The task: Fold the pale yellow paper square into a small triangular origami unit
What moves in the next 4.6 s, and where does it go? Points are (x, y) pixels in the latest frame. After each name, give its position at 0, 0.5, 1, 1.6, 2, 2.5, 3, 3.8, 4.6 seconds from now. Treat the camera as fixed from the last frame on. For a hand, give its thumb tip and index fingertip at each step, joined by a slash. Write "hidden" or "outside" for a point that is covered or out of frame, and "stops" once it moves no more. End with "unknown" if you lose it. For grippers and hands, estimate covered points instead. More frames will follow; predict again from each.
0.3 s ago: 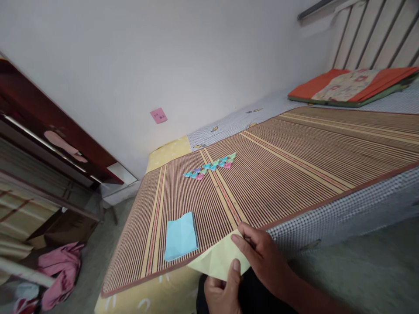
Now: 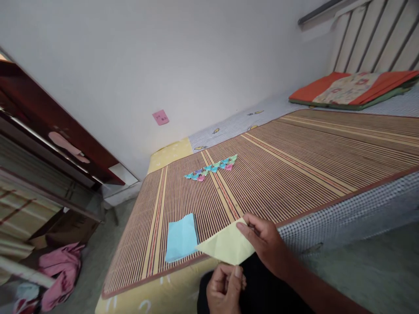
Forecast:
pale yellow origami paper: (228, 244) (221, 258) (214, 257) (226, 264) (232, 244) (236, 277) (257, 279) (251, 276) (251, 278)
left hand: (238, 263)/(239, 279) (228, 248)/(218, 237) (219, 249)/(208, 238) (237, 258)/(227, 252) (235, 264)/(232, 263) (232, 253)/(249, 279) unknown
right hand: (238, 221)/(248, 236) (229, 236)/(243, 246) (228, 244)/(242, 261) (235, 245)/(247, 251) (243, 231)/(250, 237) (248, 253)/(251, 256) (254, 263)/(247, 253) (234, 250)/(242, 254) (232, 247)/(243, 252)

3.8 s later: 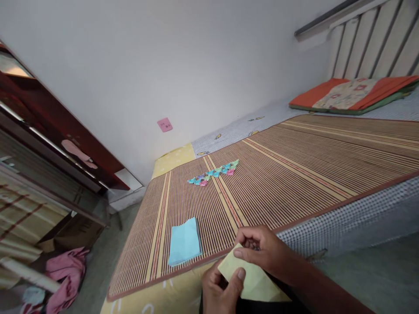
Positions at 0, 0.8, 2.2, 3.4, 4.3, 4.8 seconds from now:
pale yellow origami paper: (251, 278) (252, 280) (240, 280) (234, 265) (236, 268) (241, 275)
left hand: (243, 265)/(243, 259) (244, 269)/(244, 263) (231, 261)/(233, 247) (235, 263)/(235, 253) (240, 268)/(236, 252) (245, 272)/(242, 261)
right hand: (234, 252)/(242, 256) (233, 250)/(243, 255) (249, 283)/(240, 290) (242, 259)/(254, 268) (243, 255)/(254, 265) (235, 253)/(246, 265)

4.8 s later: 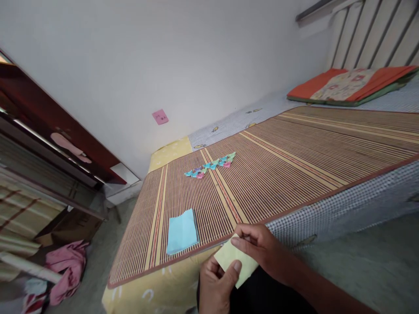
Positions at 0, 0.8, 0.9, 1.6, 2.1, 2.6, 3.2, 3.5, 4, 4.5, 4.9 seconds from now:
pale yellow origami paper: (236, 261) (229, 257) (228, 257) (215, 247) (212, 249) (217, 254) (241, 289) (247, 275) (218, 246) (200, 183) (201, 186)
left hand: (239, 258)/(237, 248) (231, 250)/(231, 244) (229, 248)/(228, 241) (213, 241)/(213, 237) (211, 241)/(213, 239) (218, 246)/(217, 242) (248, 284)/(244, 291) (255, 289)/(242, 265) (225, 249)/(223, 238) (204, 183)/(202, 180) (203, 186)/(202, 185)
right hand: (230, 240)/(241, 251) (223, 234)/(232, 245) (221, 237)/(229, 245) (220, 250)/(226, 259) (222, 272)/(224, 280) (234, 282)/(227, 273) (239, 272)/(255, 288) (245, 262)/(253, 278) (215, 238)/(227, 248) (209, 167)/(205, 171) (209, 168)/(204, 169)

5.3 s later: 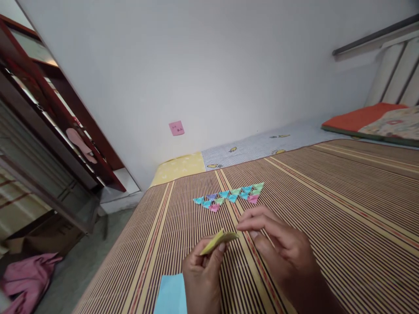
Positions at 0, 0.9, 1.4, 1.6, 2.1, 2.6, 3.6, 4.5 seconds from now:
pale yellow origami paper: (219, 241) (220, 248) (221, 248) (219, 248) (223, 239) (229, 237) (232, 239) (234, 244)
left hand: (226, 241)/(224, 236) (226, 246)/(225, 245) (226, 249)/(224, 247) (227, 248)/(222, 243) (231, 245)/(225, 240) (233, 245)/(226, 233) (235, 242)/(231, 227) (242, 245)/(241, 236)
right hand: (254, 229)/(240, 233) (256, 241)/(238, 250) (252, 243)/(232, 246) (249, 244)/(233, 249) (238, 242)/(232, 248) (243, 243)/(230, 247) (243, 238)/(228, 238) (247, 243)/(236, 245)

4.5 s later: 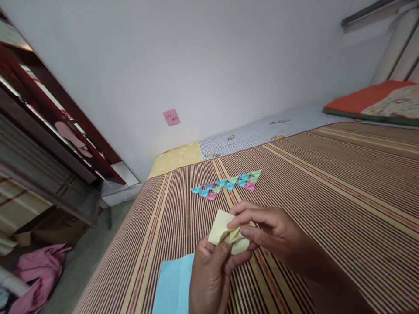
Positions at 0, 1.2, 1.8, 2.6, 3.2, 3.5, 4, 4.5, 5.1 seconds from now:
pale yellow origami paper: (228, 231) (236, 239) (224, 228) (216, 223) (214, 219) (216, 220) (219, 226) (210, 224) (210, 223)
left hand: (235, 232)/(235, 223) (243, 239)/(250, 237) (234, 234)/(233, 233) (221, 230)/(212, 236) (213, 224)/(211, 224) (217, 224)/(215, 224) (222, 224)/(217, 221) (212, 224)/(210, 220) (211, 224)/(208, 215)
right hand: (240, 230)/(229, 233) (240, 229)/(241, 236) (234, 232)/(234, 240) (231, 233)/(226, 237) (229, 227)/(233, 227) (227, 223)/(234, 222) (224, 228)/(236, 229) (225, 232)/(230, 233) (225, 232)/(228, 234)

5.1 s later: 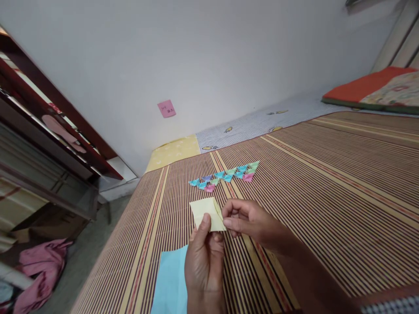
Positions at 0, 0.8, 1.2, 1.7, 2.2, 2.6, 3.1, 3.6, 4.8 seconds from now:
pale yellow origami paper: (208, 215) (208, 217) (208, 215) (213, 216) (203, 213) (204, 214) (207, 215) (214, 211) (218, 212)
left hand: (209, 215)/(206, 207) (212, 213)/(210, 208) (212, 213)/(208, 209) (217, 213)/(211, 209) (213, 214)/(207, 210) (219, 216)/(209, 215) (222, 220)/(207, 205) (214, 213)/(210, 208) (214, 217)/(216, 218)
right hand: (223, 223)/(226, 224) (223, 224)/(226, 222) (223, 218)/(227, 218) (220, 222)/(226, 217) (211, 214)/(212, 216) (216, 208)/(216, 209) (218, 210)/(220, 214) (222, 207)/(227, 213) (220, 213)/(220, 218)

